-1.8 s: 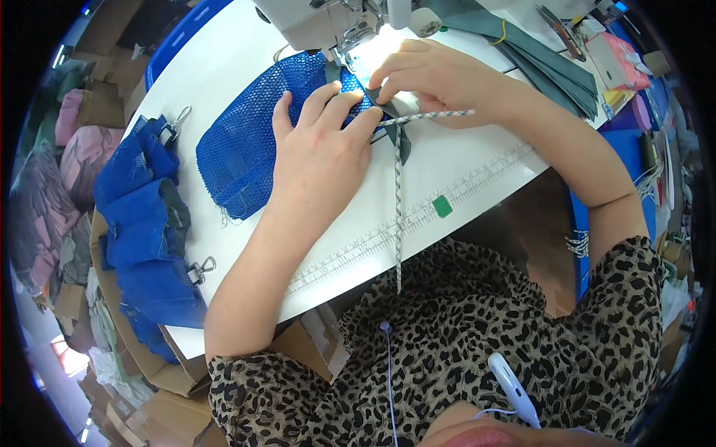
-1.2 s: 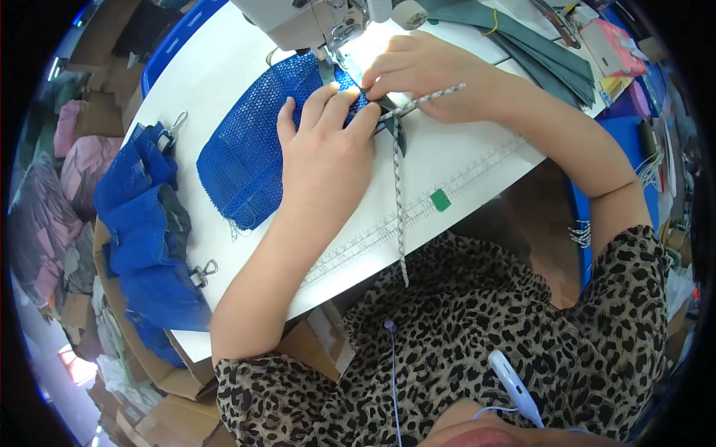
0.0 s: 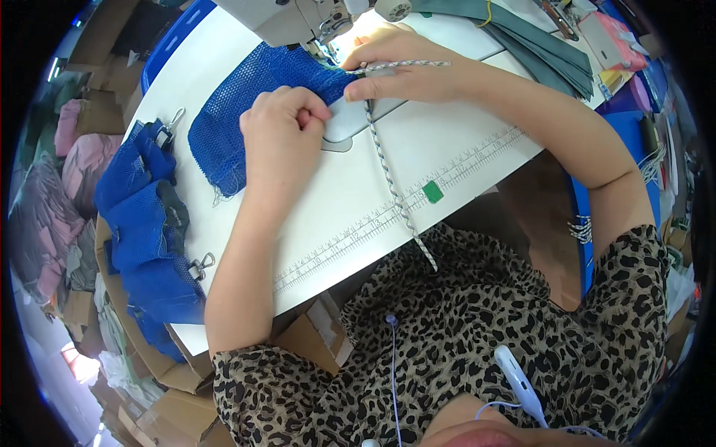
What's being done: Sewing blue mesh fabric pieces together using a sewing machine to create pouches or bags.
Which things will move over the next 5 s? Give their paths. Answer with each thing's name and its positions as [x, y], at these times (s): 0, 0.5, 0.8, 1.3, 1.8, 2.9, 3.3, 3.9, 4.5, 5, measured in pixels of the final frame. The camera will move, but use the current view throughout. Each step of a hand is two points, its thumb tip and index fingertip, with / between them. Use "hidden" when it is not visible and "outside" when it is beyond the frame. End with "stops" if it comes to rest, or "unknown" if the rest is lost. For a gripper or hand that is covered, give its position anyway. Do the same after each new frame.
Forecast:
blue mesh pouch with green trim: [248, 98] [270, 91] [250, 90] [290, 116] [298, 126] [260, 136] [241, 129] stops
white speckled drawstring cord: [375, 136] [375, 143] [376, 141] [372, 153] [381, 151] [391, 151] [385, 140] [425, 124] [410, 129] [422, 126]
left hand: [318, 117]/[317, 115] [300, 118]/[274, 115] [305, 139]/[307, 130] [332, 117]/[295, 111] [298, 104]/[283, 95] [361, 128]/[357, 88] [322, 102]/[316, 93] [323, 103]/[321, 93] [320, 101]/[318, 91] [328, 102]/[328, 88]
right hand: [345, 101]/[350, 77] [361, 98]/[354, 99] [355, 95]/[356, 93] [357, 118]/[360, 99] [351, 101]/[357, 91] [408, 109]/[389, 102] [409, 85]/[372, 104] [394, 84]/[382, 79] [387, 86]/[376, 85] [381, 89]/[379, 81]

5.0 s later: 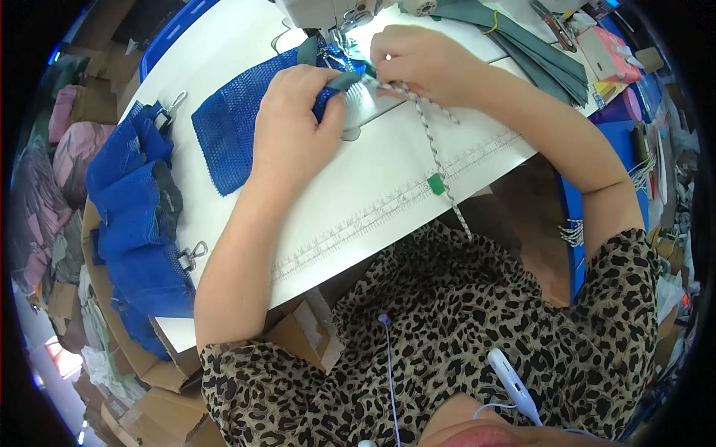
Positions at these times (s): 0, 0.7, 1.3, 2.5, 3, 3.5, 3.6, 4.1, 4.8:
blue mesh pouch with green trim: [246, 114] [257, 115] [260, 116] [256, 121] [256, 118] [258, 124] [256, 123] [242, 113] [253, 89]
white speckled drawstring cord: [425, 125] [440, 128] [443, 134] [447, 136] [448, 134] [452, 130] [451, 127] [447, 108] [448, 130]
left hand: [337, 95]/[338, 82] [359, 116]/[368, 95] [364, 115]/[370, 93] [369, 114]/[373, 90] [368, 117]/[373, 93] [372, 113]/[373, 89] [371, 110]/[372, 86] [354, 99]/[343, 65] [347, 107]/[333, 84]
right hand: [388, 87]/[387, 79] [404, 112]/[407, 105] [421, 77]/[399, 81] [417, 69]/[377, 80] [413, 69]/[378, 81] [400, 69]/[377, 77] [396, 67]/[375, 75] [388, 57]/[364, 59] [367, 96]/[365, 82]

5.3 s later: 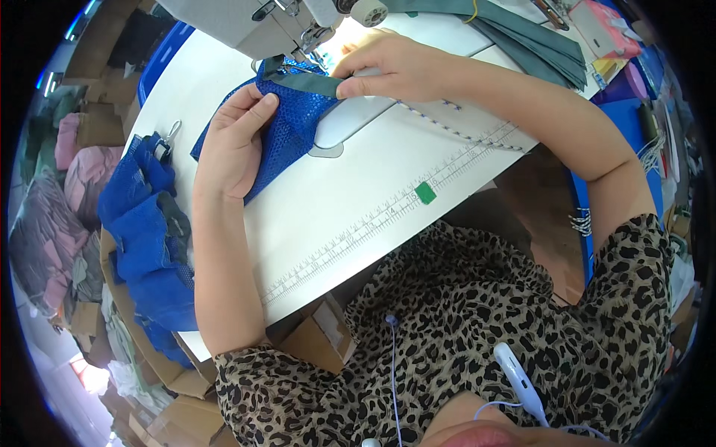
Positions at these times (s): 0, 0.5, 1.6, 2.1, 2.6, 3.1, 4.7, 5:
blue mesh pouch with green trim: [282, 121] [278, 112] [233, 148] [239, 142] stops
white speckled drawstring cord: [439, 124] [462, 126] [433, 122] [425, 118] [426, 115] [426, 114] [423, 120] [423, 119]
left hand: [275, 88]/[276, 93] [302, 163]/[274, 122] [357, 146]/[337, 113] [357, 140]/[343, 113] [359, 140]/[345, 111] [359, 137]/[348, 111] [358, 135]/[351, 107] [360, 135]/[353, 106]
right hand: [342, 103]/[336, 88] [383, 126]/[370, 122] [399, 93]/[364, 105] [385, 73]/[355, 87] [386, 77]/[356, 89] [392, 68]/[358, 81] [387, 71]/[356, 82] [391, 73]/[360, 90]

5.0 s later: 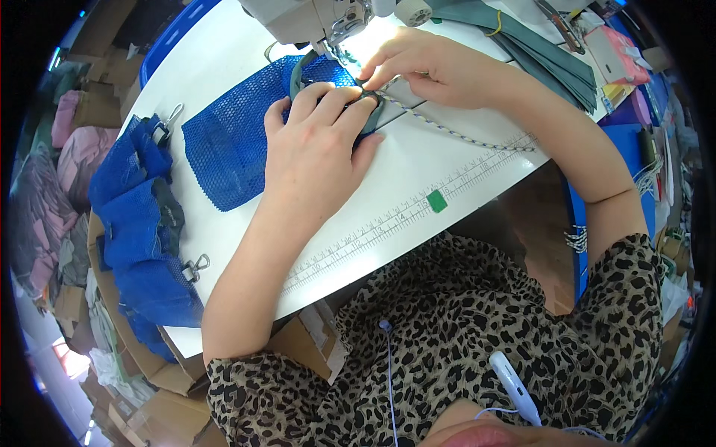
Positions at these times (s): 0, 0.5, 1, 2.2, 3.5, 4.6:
white speckled drawstring cord: [436, 125] [430, 124] [428, 122] [429, 124] [424, 128] [411, 132]
left hand: [373, 135]/[369, 105] [373, 137]/[369, 107] [372, 139]/[368, 108] [368, 143]/[363, 112] [365, 140]/[364, 112] [353, 131]/[349, 112]
right hand: [410, 76]/[376, 89] [416, 74]/[375, 81] [413, 77]/[377, 91] [416, 75]/[380, 94] [415, 78]/[379, 87] [394, 55]/[367, 59]

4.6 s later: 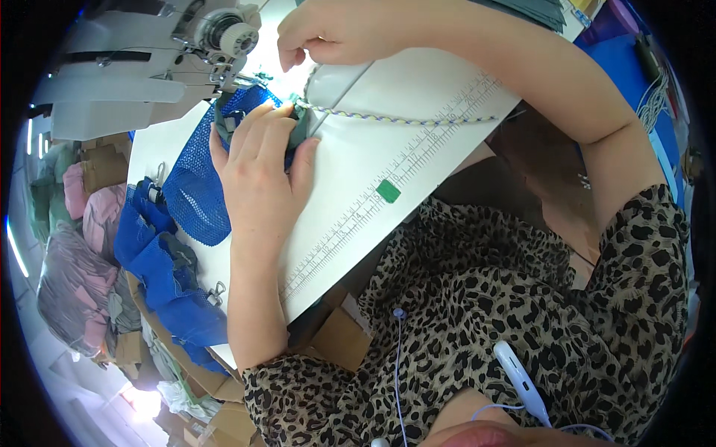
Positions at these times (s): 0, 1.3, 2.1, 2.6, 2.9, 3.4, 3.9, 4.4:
white speckled drawstring cord: [364, 116] [339, 122] [374, 114] [377, 117] stops
left hand: [304, 137]/[293, 120] [250, 111]/[251, 118] [321, 145]/[302, 115] [316, 142]/[303, 113] [315, 144]/[302, 117] [315, 146]/[302, 117] [315, 143]/[308, 118] [312, 145]/[302, 122]
right hand: [313, 47]/[294, 61] [313, 70]/[299, 81] [331, 69]/[314, 89] [339, 66]/[318, 86] [344, 64]/[320, 87] [343, 66]/[318, 89] stops

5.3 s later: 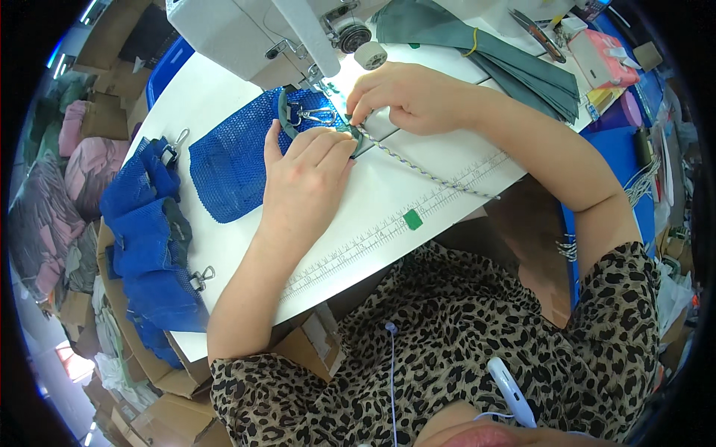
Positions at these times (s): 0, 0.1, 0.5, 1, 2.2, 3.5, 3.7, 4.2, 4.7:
blue mesh pouch with green trim: [248, 151] [249, 152] [249, 151] [247, 154] [241, 136] [237, 127] [236, 132] stops
white speckled drawstring cord: [412, 165] [412, 166] [411, 164] [415, 158] [412, 135] [401, 125] [401, 124] [395, 129] [394, 131]
left hand: [347, 164]/[351, 145] [345, 165]/[349, 147] [346, 160]/[348, 140] [353, 155]/[351, 134] [340, 129]/[337, 106] [338, 117]/[331, 105] [337, 118]/[329, 107] [339, 125]/[334, 115] [335, 120]/[327, 108]
right hand: [396, 107]/[364, 124] [397, 108]/[364, 125] [397, 108]/[364, 124] [401, 105]/[368, 119] [366, 102]/[354, 100] [368, 49]/[361, 61] [366, 45]/[360, 58] [357, 49]/[351, 57] [358, 55]/[353, 75]

